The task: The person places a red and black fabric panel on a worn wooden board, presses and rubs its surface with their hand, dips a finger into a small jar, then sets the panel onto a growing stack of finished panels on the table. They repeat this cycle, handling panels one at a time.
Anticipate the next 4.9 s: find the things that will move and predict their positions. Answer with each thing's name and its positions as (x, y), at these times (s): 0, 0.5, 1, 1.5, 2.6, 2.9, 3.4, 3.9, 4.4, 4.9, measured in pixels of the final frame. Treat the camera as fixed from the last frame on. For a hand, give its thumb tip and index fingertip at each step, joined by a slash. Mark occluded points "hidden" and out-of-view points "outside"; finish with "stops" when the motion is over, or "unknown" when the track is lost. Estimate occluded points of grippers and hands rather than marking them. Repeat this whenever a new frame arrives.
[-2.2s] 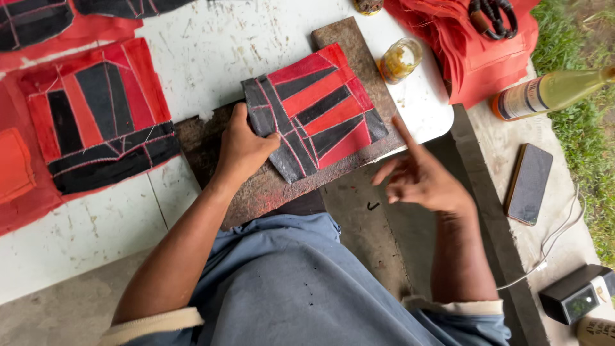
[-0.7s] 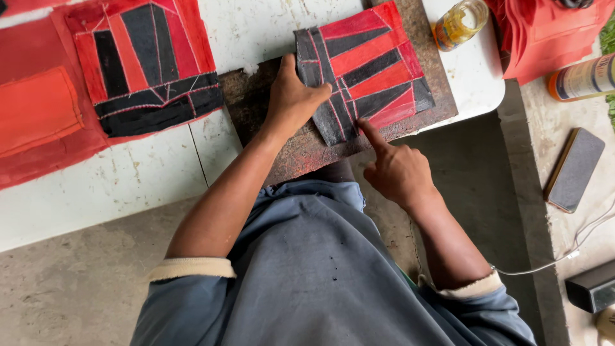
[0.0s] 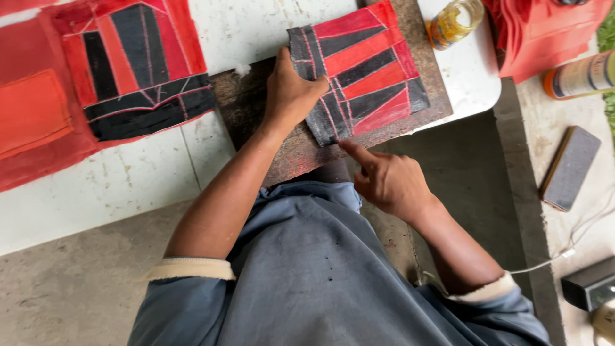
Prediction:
red and black striped patchwork panel: (357, 72) (353, 72) (352, 75) (368, 69) outside outside outside (49, 78) (54, 94) (40, 120)
left hand: (322, 78)/(295, 52) (316, 82)/(288, 45) (315, 85)/(282, 44) (327, 72)/(319, 58) (12, 141)/outside outside (32, 176)/outside (72, 123)/(31, 123) (50, 128)/outside (303, 25)/(291, 40)
right hand: (361, 171)/(343, 137) (402, 159)/(399, 111) (412, 152)/(392, 114) (395, 163)/(393, 110) (395, 127)/(414, 81) (385, 127)/(404, 87) (380, 124)/(411, 83) (379, 126)/(409, 86) (374, 133)/(398, 93) (376, 156)/(401, 116)

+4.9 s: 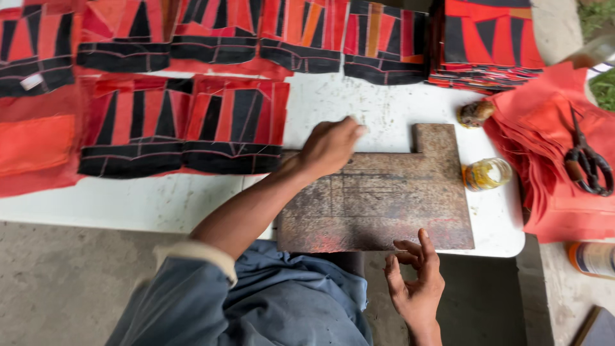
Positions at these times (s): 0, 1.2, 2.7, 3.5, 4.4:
red and black panel with brown patch: (488, 34) (460, 96) (391, 171) (396, 170) (404, 169)
left hand: (361, 132)/(348, 139) (380, 18)/(371, 36) (357, 187)/(366, 163) (360, 190)/(368, 155) (366, 174)/(364, 123)
right hand: (392, 258)/(424, 229) (467, 192)/(484, 172) (407, 284)/(420, 225) (424, 269)/(435, 215) (378, 272)/(371, 228)

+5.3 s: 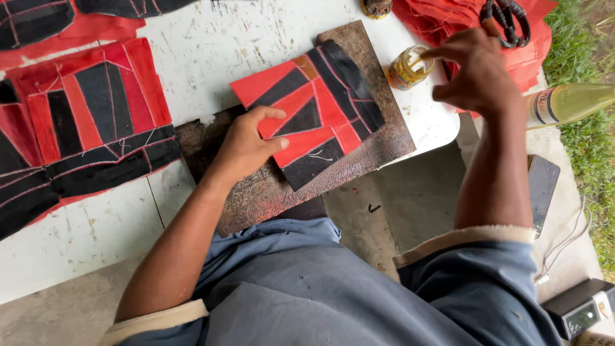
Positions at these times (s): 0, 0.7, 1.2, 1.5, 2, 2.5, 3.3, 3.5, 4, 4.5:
red and black panel with brown patch: (309, 113) (320, 111) (319, 112) (324, 113) (326, 111) (328, 111) (325, 113) (324, 113) (329, 101) (325, 112)
left hand: (286, 141)/(283, 114) (293, 148)/(291, 114) (286, 144)/(263, 87) (298, 107)/(284, 56) (307, 111)/(304, 69) (310, 111)/(300, 64) (307, 114)/(292, 70) (306, 113)/(290, 70) (311, 111)/(294, 68) (308, 112)/(284, 64)
right hand: (435, 91)/(422, 57) (379, 198)/(376, 139) (371, 195)/(371, 135) (376, 189)/(374, 132) (352, 203)/(362, 142) (353, 179)/(348, 151) (418, 154)/(438, 88) (388, 179)/(392, 124) (320, 228)/(310, 173) (359, 200)/(362, 140)

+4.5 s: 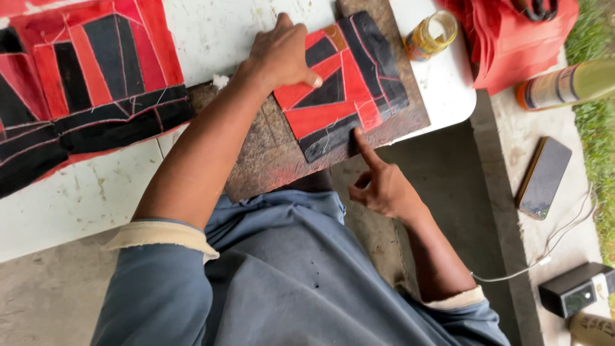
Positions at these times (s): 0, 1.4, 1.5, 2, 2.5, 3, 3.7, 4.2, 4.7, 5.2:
left hand: (319, 86)/(297, 34) (310, 128)/(312, 108) (307, 128)/(311, 108) (307, 128)/(311, 106) (308, 79)/(293, 38) (317, 91)/(299, 9) (317, 65)/(301, 21) (319, 48)/(303, 6) (310, 57)/(297, 16) (309, 56)/(293, 25)
right hand: (367, 177)/(374, 116) (425, 164)/(420, 93) (400, 163)/(403, 101) (347, 210)/(327, 151) (381, 169)/(373, 111) (358, 188)/(350, 130) (352, 184)/(331, 147) (383, 164)/(368, 123) (444, 70)/(451, 50) (427, 108)/(441, 60)

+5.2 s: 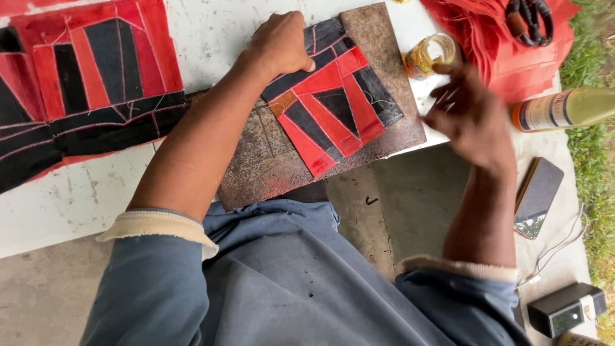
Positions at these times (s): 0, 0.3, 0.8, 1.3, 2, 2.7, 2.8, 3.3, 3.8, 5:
red and black panel with brown patch: (332, 96) (333, 95) (337, 91) (334, 93) (310, 91) (303, 89) (310, 96) (320, 101) (326, 101) (329, 99)
left hand: (310, 66)/(295, 34) (312, 63)/(299, 23) (316, 62)/(308, 41) (312, 64)/(302, 37) (281, 60)/(269, 30) (277, 119)/(267, 88) (280, 121)/(272, 85) (282, 125)/(269, 93) (289, 120)/(274, 89) (291, 122)/(277, 93)
right hand: (423, 124)/(439, 77) (360, 200)/(345, 139) (335, 221)/(318, 166) (395, 164)/(383, 126) (441, 108)/(457, 65) (442, 111)/(440, 76) (441, 120)/(448, 82) (355, 202)/(356, 139) (356, 193)/(362, 132) (393, 180)/(378, 131)

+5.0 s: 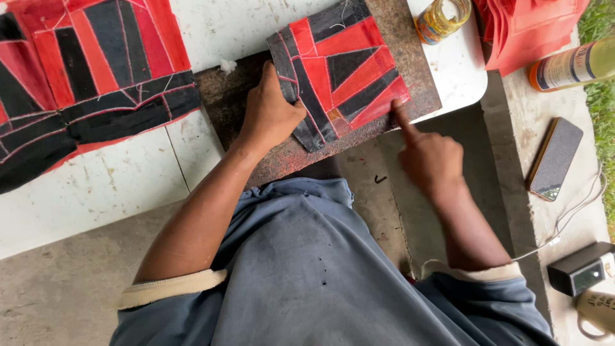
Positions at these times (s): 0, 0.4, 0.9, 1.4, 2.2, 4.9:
red and black panel with brown patch: (338, 72) (335, 77) (333, 78) (334, 76) (341, 71) outside
left hand: (301, 100)/(284, 70) (299, 101)/(282, 73) (297, 104)/(279, 76) (297, 104)/(277, 75) (304, 99)/(285, 71) outside
right hand: (406, 153)/(389, 103) (452, 54)/(463, 33) (449, 46)/(449, 31) (409, 138)/(414, 75) (340, 187)/(339, 120) (376, 93)/(403, 55)

